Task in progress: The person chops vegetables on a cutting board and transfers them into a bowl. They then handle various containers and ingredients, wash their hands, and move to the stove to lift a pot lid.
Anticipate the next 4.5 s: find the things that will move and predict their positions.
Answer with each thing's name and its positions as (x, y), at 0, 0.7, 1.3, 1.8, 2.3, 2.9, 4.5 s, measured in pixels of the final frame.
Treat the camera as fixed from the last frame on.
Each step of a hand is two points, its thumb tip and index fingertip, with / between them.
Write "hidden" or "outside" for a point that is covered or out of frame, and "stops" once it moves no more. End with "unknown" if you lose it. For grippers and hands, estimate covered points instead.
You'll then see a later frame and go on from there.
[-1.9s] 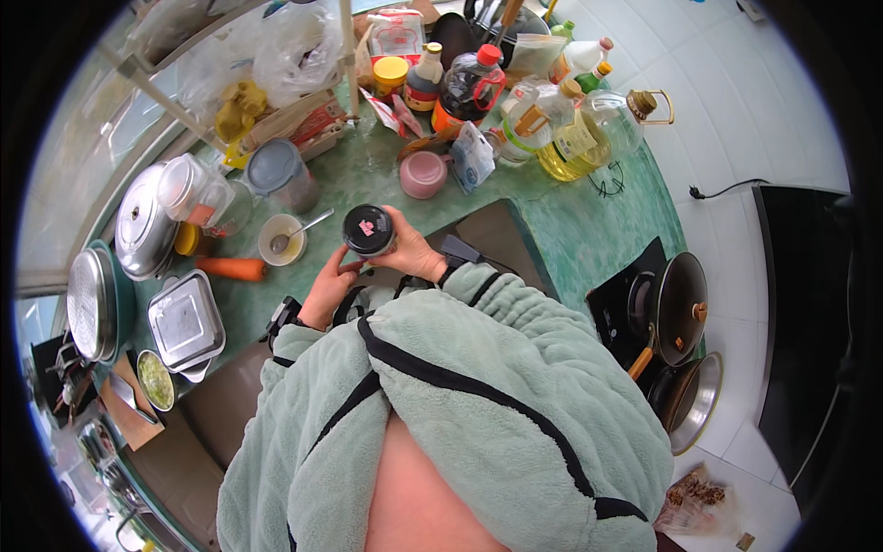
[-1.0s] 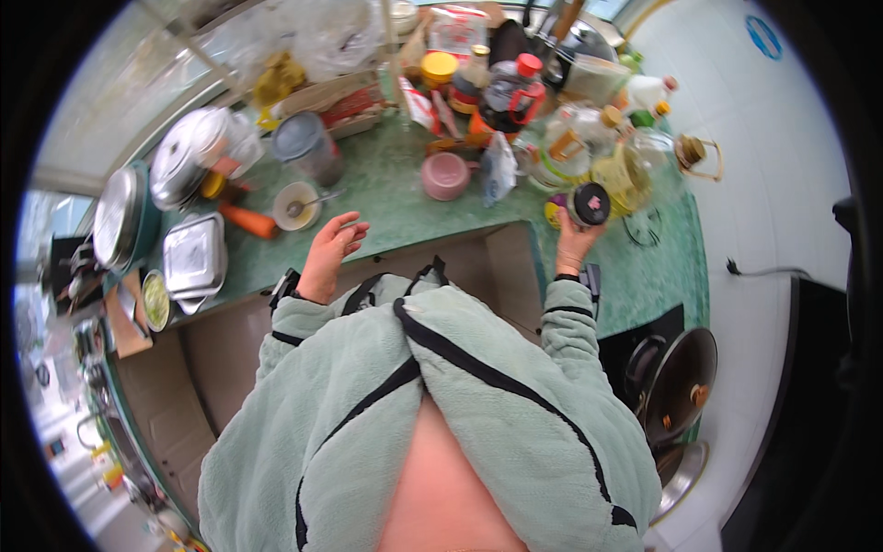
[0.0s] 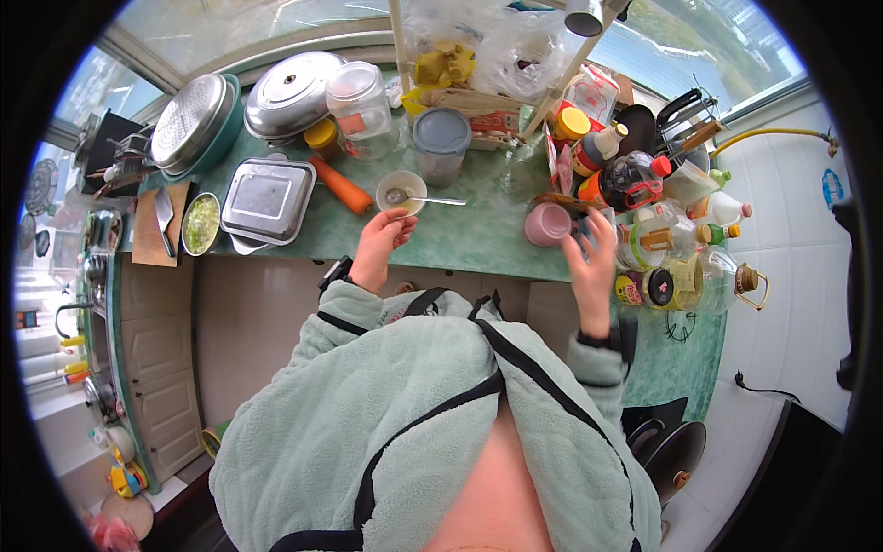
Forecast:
plastic container with gray-blue lid: (441, 142) (439, 130) (503, 148) (551, 141) stops
clear zip bag of spices: (472, 105) (472, 105) (472, 105) (472, 105) (462, 127) (448, 128) (405, 106)
left hand: (399, 223)/(407, 212) (332, 244)/(340, 234) (345, 227)/(353, 217) (349, 226)/(357, 216) (346, 230)/(354, 221) (342, 237)/(349, 227) (330, 233)/(336, 223)
right hand: (565, 245)/(591, 218) (426, 147)/(452, 109) (501, 156)/(532, 128) (514, 170)/(511, 127) (495, 146)/(495, 140) (477, 143)/(474, 145) (465, 126)/(461, 128)

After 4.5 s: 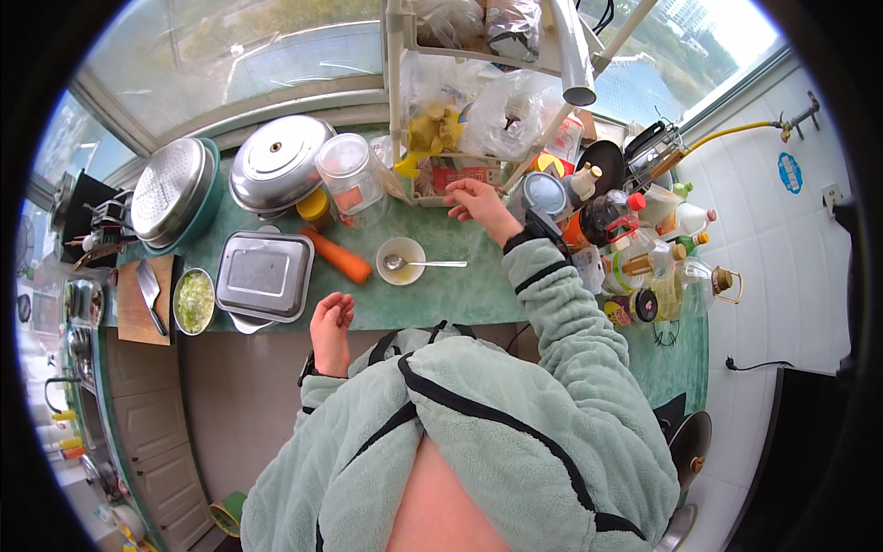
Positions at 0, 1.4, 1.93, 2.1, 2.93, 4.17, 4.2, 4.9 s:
seasoning packet with red label: (455, 177) (455, 177) (445, 179) (449, 178) (457, 187) (502, 100) stops
left hand: (337, 306)/(340, 295) (344, 307)/(347, 296) (338, 311)/(341, 300) (329, 322)/(331, 311) (343, 303)/(346, 292) (345, 303)/(349, 292) (344, 304)/(348, 293) (329, 328)/(331, 318)
right hand: (456, 189)/(451, 190) (456, 179)/(454, 183) (468, 175)/(473, 178) (476, 177)/(481, 175) (477, 189)/(479, 180) (506, 119)/(501, 117) (501, 135)/(499, 130) (440, 170)/(442, 171)

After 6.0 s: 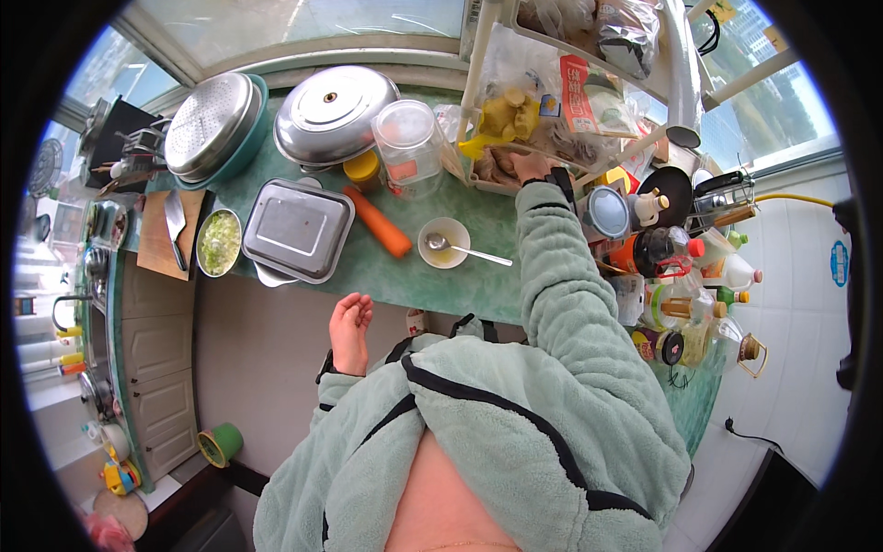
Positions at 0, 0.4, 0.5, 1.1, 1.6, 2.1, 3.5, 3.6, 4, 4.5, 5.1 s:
beige plastic bag of spices: (502, 166) (508, 166) (506, 166) (494, 166) (505, 170) (494, 175) (511, 166) (505, 167) (505, 167) (518, 172) (522, 160)
left hand: (355, 305)/(358, 294) (362, 292)/(366, 281) (361, 292)/(365, 282) (366, 286)/(371, 276) (392, 257)/(400, 246) (480, 202)/(481, 189) (500, 177)/(495, 174) (498, 178)/(491, 177) (498, 173)/(490, 167) (485, 161)/(487, 168) (486, 162)/(489, 156)
right hand: (510, 152)/(526, 159) (532, 154)/(538, 143) (519, 149)/(525, 134) (486, 164)/(490, 155) (514, 167)/(518, 154) (507, 180)/(509, 172) (520, 182)/(521, 175) (528, 176)/(527, 172) (524, 180)/(524, 171) (542, 172)/(536, 167) (500, 186)/(499, 170)

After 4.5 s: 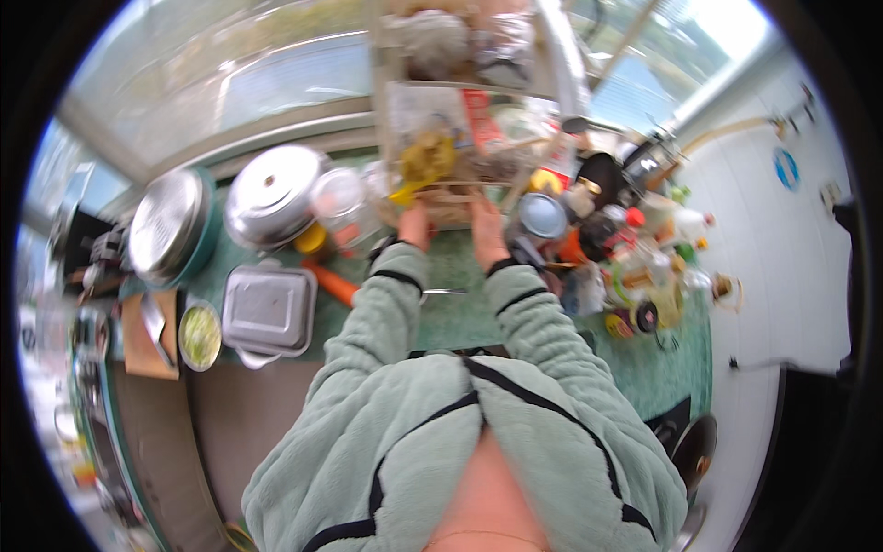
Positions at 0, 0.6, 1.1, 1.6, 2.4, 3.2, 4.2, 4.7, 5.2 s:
beige plastic bag of spices: (448, 207) (441, 197) (435, 202) (434, 209) (438, 211) (456, 206) (452, 194) (431, 217) (431, 217)
pinch of brown spices: hidden hidden hidden hidden hidden hidden hidden (410, 252) (200, 320)
left hand: (421, 204)/(425, 211) (422, 205)/(424, 199) (428, 208)/(426, 202) (426, 217)/(428, 216) (420, 257)/(425, 245) (360, 314)/(367, 304) (333, 376)/(335, 365) (332, 402)/(333, 390) (234, 440)/(231, 432)
right hand: (474, 199)/(468, 196) (437, 224)/(432, 210) (438, 215)/(443, 201) (446, 202)/(455, 197) (421, 211)/(418, 202) (460, 204)/(456, 193) (473, 181)/(469, 173) (417, 244)/(407, 237) (207, 307)/(203, 308)

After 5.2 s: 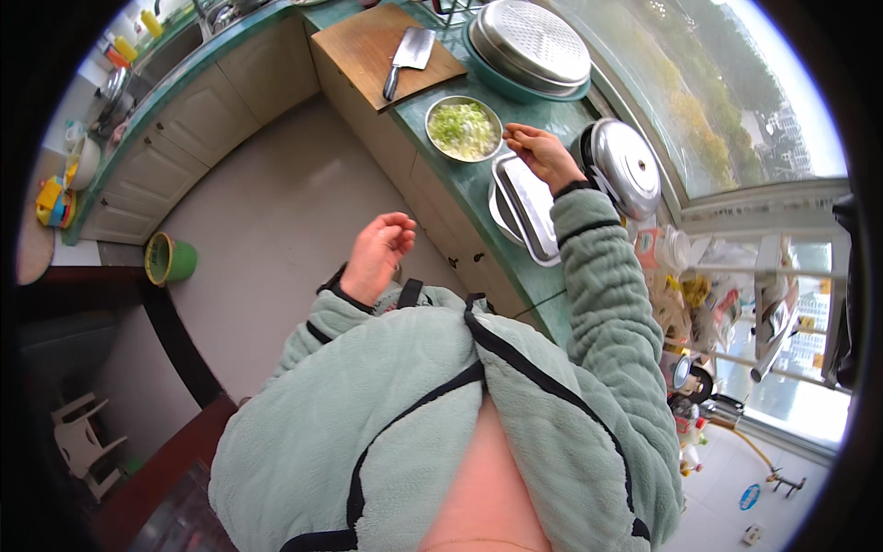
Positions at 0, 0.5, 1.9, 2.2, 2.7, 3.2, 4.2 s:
beige plastic bag of spices: (669, 309) (669, 309) (669, 309) (656, 305) (662, 317) (659, 330) (663, 304)
pinch of brown spices: (506, 132) (466, 130) stops
left hand: (397, 228)/(404, 219) (335, 194)/(340, 185) (507, 226)/(516, 224) (613, 296)/(616, 291) (648, 325)/(668, 296) (660, 310)/(661, 304) (649, 296)/(650, 294)
right hand: (518, 134)/(508, 127) (496, 104)/(490, 101) (658, 354)/(659, 351) (650, 315)/(659, 322) (645, 327)/(645, 325) (642, 350)/(644, 346) (657, 308)/(657, 301)

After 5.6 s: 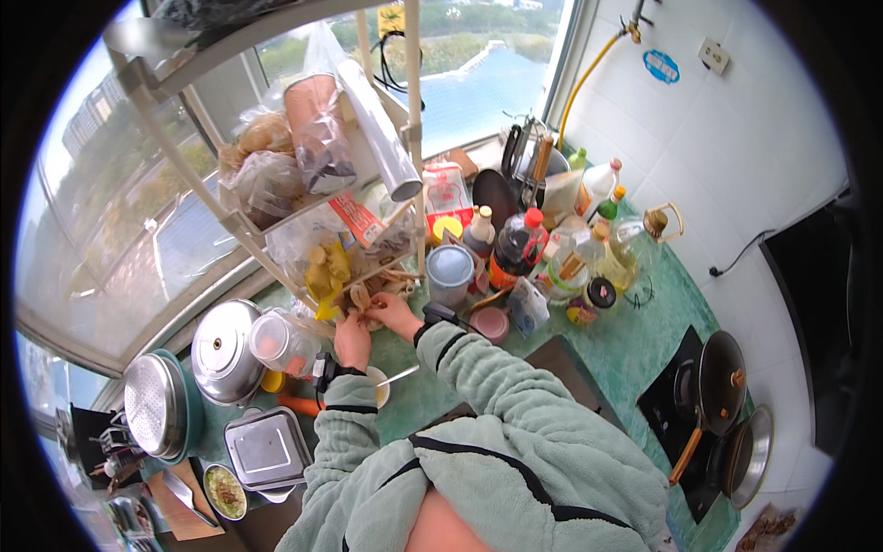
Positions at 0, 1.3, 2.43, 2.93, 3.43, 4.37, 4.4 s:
left hand: (361, 319)/(358, 316) (384, 311)/(389, 315) (379, 306)/(379, 306) (372, 306)/(370, 306) (364, 323)/(361, 321) (371, 313)/(362, 297) (371, 315)/(360, 298)
right hand: (366, 313)/(367, 306) (386, 308)/(389, 301) (391, 306)/(386, 304) (382, 292)/(378, 296) (393, 281)/(391, 286) (373, 316)/(367, 306) (371, 314)/(365, 303)

